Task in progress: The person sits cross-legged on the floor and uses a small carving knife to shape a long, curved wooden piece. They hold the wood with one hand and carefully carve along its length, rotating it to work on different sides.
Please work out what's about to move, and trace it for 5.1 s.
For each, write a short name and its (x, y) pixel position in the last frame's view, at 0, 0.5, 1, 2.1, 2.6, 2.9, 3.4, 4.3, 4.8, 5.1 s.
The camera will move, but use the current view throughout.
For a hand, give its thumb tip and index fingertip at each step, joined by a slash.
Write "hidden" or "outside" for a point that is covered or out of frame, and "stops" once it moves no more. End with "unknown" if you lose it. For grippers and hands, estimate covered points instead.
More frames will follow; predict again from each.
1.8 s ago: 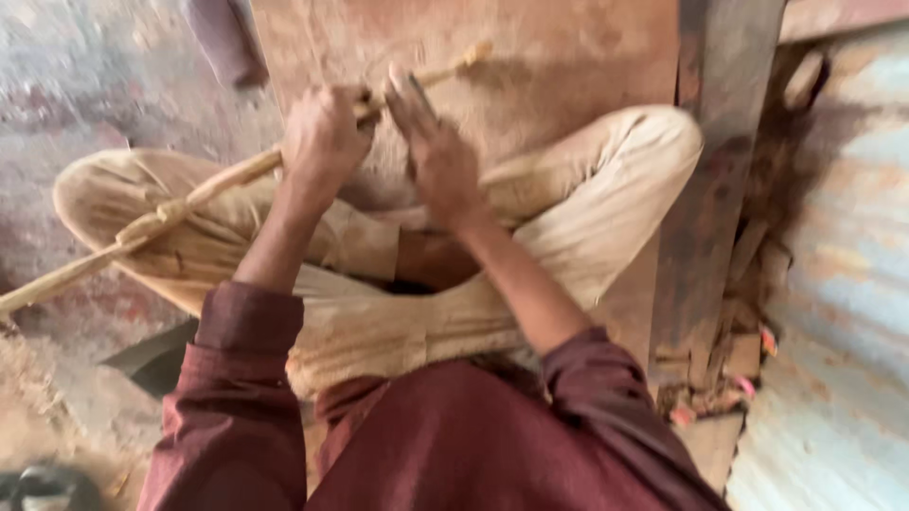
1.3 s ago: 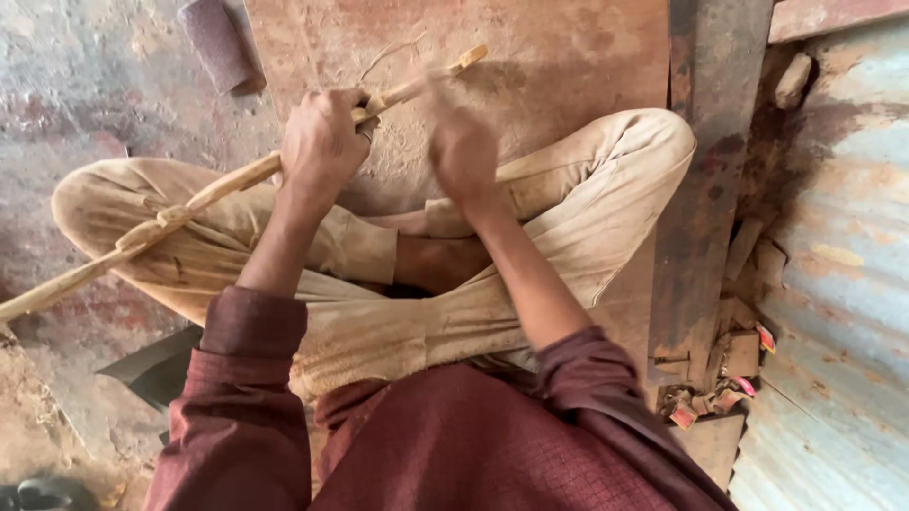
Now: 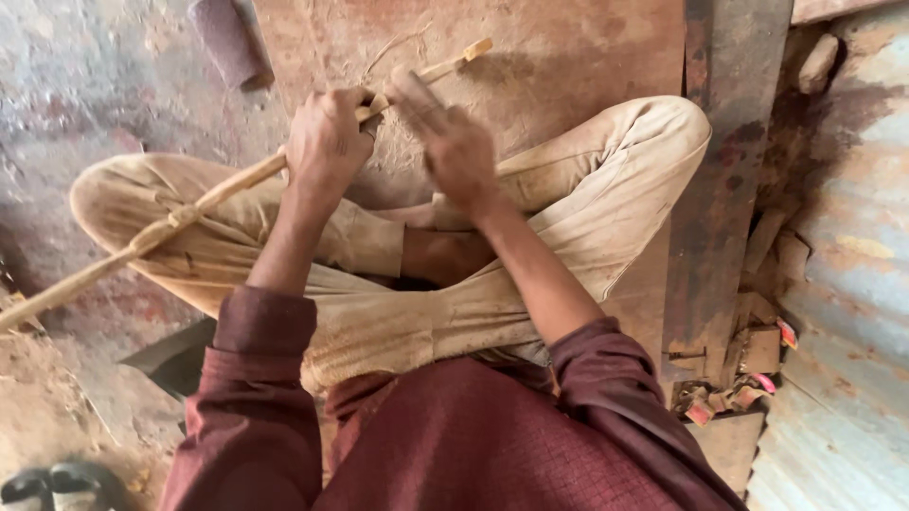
folded grey sandpaper piece: (416, 94) (433, 86) (422, 96) (400, 101) (432, 77) (456, 89) (468, 75) (448, 79) (447, 68) (455, 64)
right hand: (441, 125)/(406, 75) (443, 118)/(404, 80) (430, 116)/(400, 87) (420, 81)/(428, 98) (440, 74)/(448, 93) (444, 73)/(458, 99) (471, 75)/(473, 73) (460, 90)/(446, 81) (456, 87)/(449, 48) (457, 95)/(450, 58)

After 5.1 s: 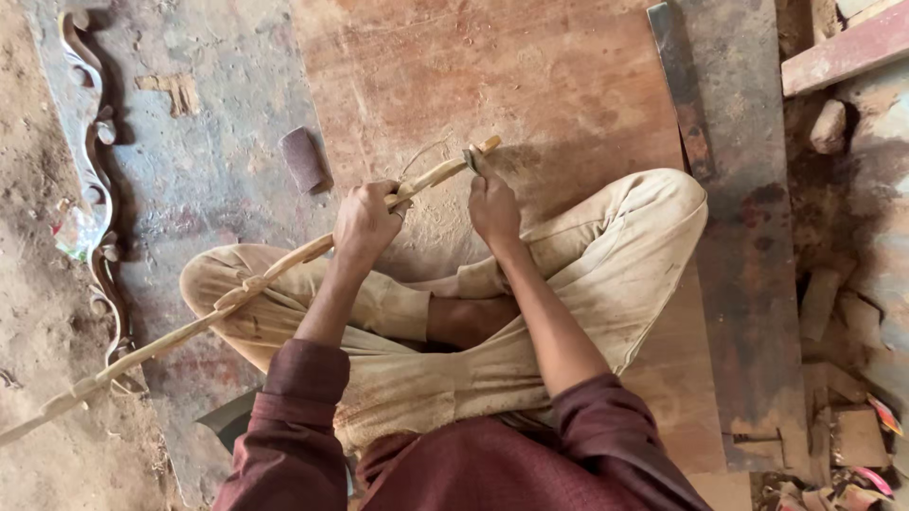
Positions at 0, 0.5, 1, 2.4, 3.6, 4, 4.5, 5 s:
long carved wooden piece: (249, 288) (244, 284) (211, 293) (199, 265) (163, 279) (160, 263) (171, 233) (176, 236)
folded grey sandpaper piece: (473, 162) (475, 165) (450, 183) (415, 191) (420, 204) (407, 211) (405, 218) (397, 209)
left hand: (408, 202)/(401, 189) (409, 201)/(401, 196) (379, 212)/(371, 195) (379, 205)/(376, 200) (399, 206)/(395, 188) (398, 213)/(402, 215) (398, 217)/(405, 206) (398, 214)/(404, 207)
right hand: (474, 185)/(470, 158) (470, 190)/(471, 154) (448, 193)/(445, 175) (425, 206)/(417, 174) (424, 199)/(423, 200) (412, 209)/(410, 213) (405, 215)/(409, 214) (404, 223)/(417, 221)

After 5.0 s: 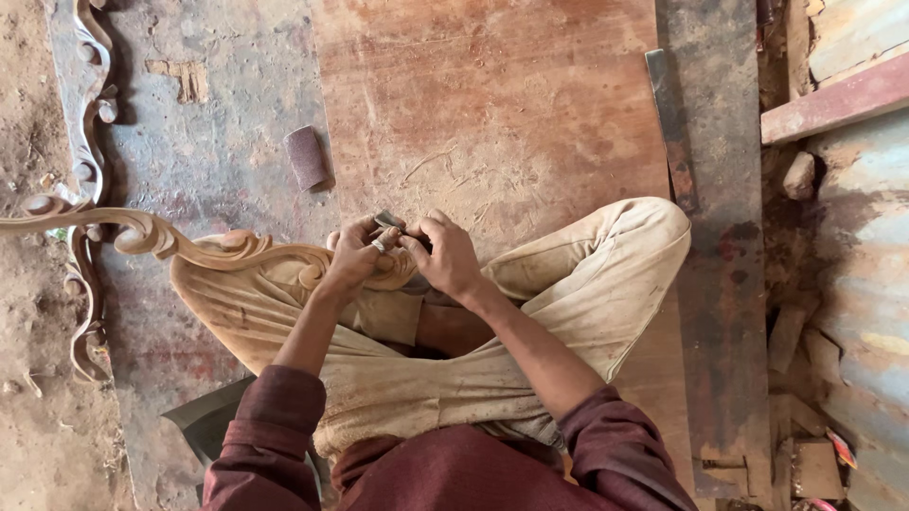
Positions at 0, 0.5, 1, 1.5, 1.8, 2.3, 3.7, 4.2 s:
long carved wooden piece: (166, 238) (171, 239) (186, 221) (160, 259) (164, 304) (157, 418) (187, 409) (194, 415)
folded grey sandpaper piece: (395, 226) (410, 233) (413, 238) (435, 202) (419, 198) (412, 208) (428, 197) (420, 195)
left hand: (396, 230)/(401, 224) (388, 220)/(395, 227) (393, 303)/(383, 251) (317, 243)/(325, 242) (324, 236)/(315, 245) (360, 222)/(349, 222) (400, 209)/(394, 208) (404, 215)/(401, 215)
right hand: (402, 240)/(415, 239) (403, 242)/(403, 232) (410, 243)/(411, 236) (438, 207)/(438, 211) (424, 202)/(427, 200) (414, 214)/(415, 202) (432, 203)/(420, 186) (428, 204)/(418, 189)

